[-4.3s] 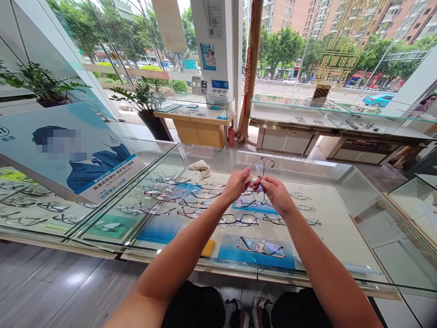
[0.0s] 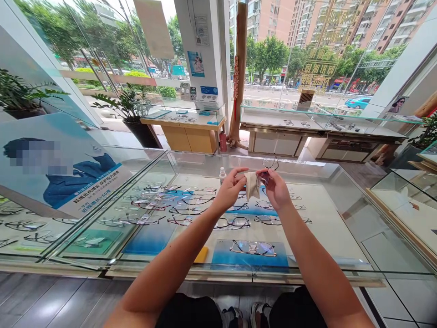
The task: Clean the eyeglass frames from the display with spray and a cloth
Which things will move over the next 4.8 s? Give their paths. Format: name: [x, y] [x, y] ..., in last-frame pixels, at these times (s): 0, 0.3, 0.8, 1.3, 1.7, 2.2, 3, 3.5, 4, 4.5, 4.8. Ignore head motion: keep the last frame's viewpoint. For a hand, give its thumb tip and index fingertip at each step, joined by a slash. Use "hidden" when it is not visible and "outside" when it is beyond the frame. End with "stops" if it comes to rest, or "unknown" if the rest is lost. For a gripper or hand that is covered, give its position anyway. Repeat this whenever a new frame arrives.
thin dark-rimmed eyeglasses: [267, 173] [264, 175] [262, 173] [260, 174] [262, 173] [258, 173] [258, 175] [257, 176] [259, 174] [256, 175] [256, 175]
beige cleaning cloth: [252, 184] [253, 188] [254, 194] [255, 194] [252, 192] [253, 191] [250, 194] [246, 197] [253, 190] [251, 194] [250, 194]
left hand: [250, 178]/[249, 171] [257, 183]/[249, 175] [257, 183]/[247, 181] [255, 181]/[259, 189] [256, 182]/[256, 185] [254, 180]/[257, 185] [254, 179]/[257, 177] [252, 177]/[255, 181] [252, 179]/[260, 181] [251, 177]/[257, 183] [254, 180]/[258, 181]
right hand: [268, 170]/[261, 171] [266, 172]/[259, 174] [263, 172]/[257, 175] [260, 174]/[255, 177] [260, 174]/[255, 175] [254, 177]/[251, 178] [255, 179]/[255, 180] [253, 180]/[253, 180] [259, 176]/[260, 177] [251, 180]/[253, 183] [252, 179]/[253, 182]

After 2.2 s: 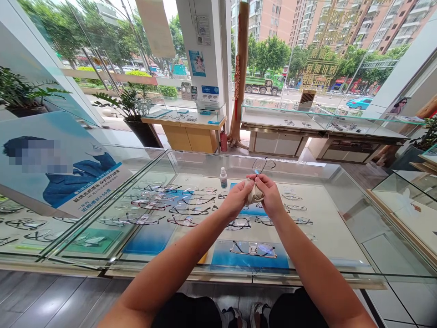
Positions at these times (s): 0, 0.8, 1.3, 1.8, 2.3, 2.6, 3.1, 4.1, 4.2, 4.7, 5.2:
left hand: [255, 181]/[258, 186] [255, 180]/[258, 177] [253, 177]/[256, 181] [253, 180]/[261, 181] [252, 178]/[257, 183] [255, 181]/[259, 182] [252, 177]/[257, 183] [258, 190]/[261, 184] [259, 188]/[260, 186] [254, 180]/[259, 183] [250, 176]/[256, 184]

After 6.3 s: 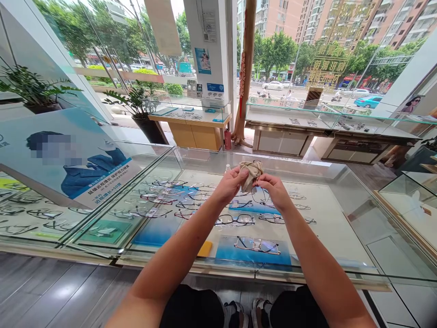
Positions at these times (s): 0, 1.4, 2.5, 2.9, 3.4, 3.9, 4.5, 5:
thin dark-rimmed eyeglasses: [257, 181] [256, 184] [255, 182] [251, 183] [249, 183] [248, 182] [262, 175] [262, 176]
beige cleaning cloth: [250, 174] [250, 177] [249, 178] [249, 180] [252, 180] [249, 180] [213, 157] [207, 158]
left hand: [250, 170]/[254, 170] [251, 173]/[253, 175] [254, 177]/[254, 174] [248, 168]/[249, 176] [246, 166]/[247, 176] [243, 164]/[246, 177] [194, 144]/[205, 140] [197, 150]/[205, 147]
right hand: [257, 182]/[257, 185] [255, 183]/[254, 184] [254, 184]/[254, 183] [252, 186]/[251, 185] [250, 187]/[249, 186] [246, 187]/[247, 186] [265, 176]/[263, 178] [266, 176]/[264, 178]

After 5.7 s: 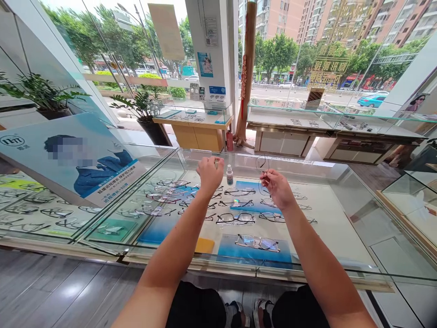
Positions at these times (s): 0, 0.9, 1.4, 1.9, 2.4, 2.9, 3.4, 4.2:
thin dark-rimmed eyeglasses: [264, 175] [258, 183] [254, 174] [261, 139] [270, 131] [273, 128] [269, 127] [268, 126]
left hand: [223, 160]/[222, 162] [260, 188]/[253, 170] [250, 174]/[239, 160] [259, 140]/[239, 120] [265, 139]/[241, 114] [262, 140]/[245, 116] [261, 136]/[242, 112] [260, 136]/[235, 111]
right hand: [267, 174]/[266, 177] [267, 182]/[266, 188] [277, 172]/[270, 171] [273, 150]/[284, 132] [283, 140]/[298, 121] [284, 140]/[303, 118] [282, 138]/[308, 121] [281, 138]/[299, 117]

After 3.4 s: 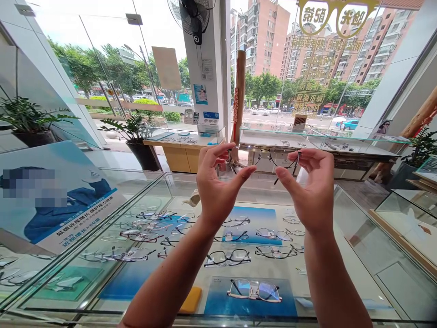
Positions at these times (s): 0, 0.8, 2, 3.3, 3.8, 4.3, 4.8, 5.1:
right hand: [277, 170]/[300, 152] [276, 169]/[292, 149] [273, 168]/[287, 151] [278, 166]/[296, 150] [276, 167]/[290, 149] [272, 167]/[286, 151] stops

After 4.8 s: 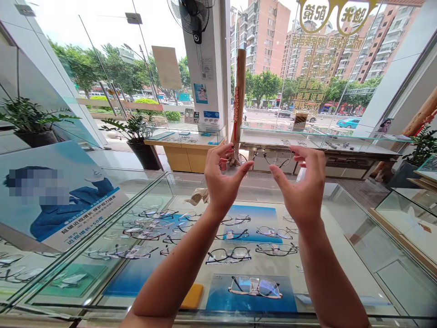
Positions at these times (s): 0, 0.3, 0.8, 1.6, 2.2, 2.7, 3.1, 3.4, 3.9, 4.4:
thin dark-rimmed eyeglasses: [264, 157] [262, 157] [260, 157] [261, 154] [260, 152] [263, 154] [263, 155] [264, 159] [263, 172] [264, 174]
left hand: [252, 163]/[233, 146] [251, 161]/[234, 146] [253, 165]/[230, 145] [255, 167]/[233, 145] [252, 164]/[231, 144] [255, 168]/[228, 144] [255, 166]/[234, 145] [255, 165]/[238, 145] [262, 181]/[255, 155] [261, 181]/[257, 157]
right hand: [274, 165]/[288, 149] [275, 165]/[286, 150] [273, 167]/[283, 151] [278, 167]/[284, 149] [294, 159]/[289, 148] [299, 154]/[288, 152] [296, 153]/[286, 157] [294, 154]/[285, 155] [273, 173]/[271, 173] [269, 175]/[269, 178]

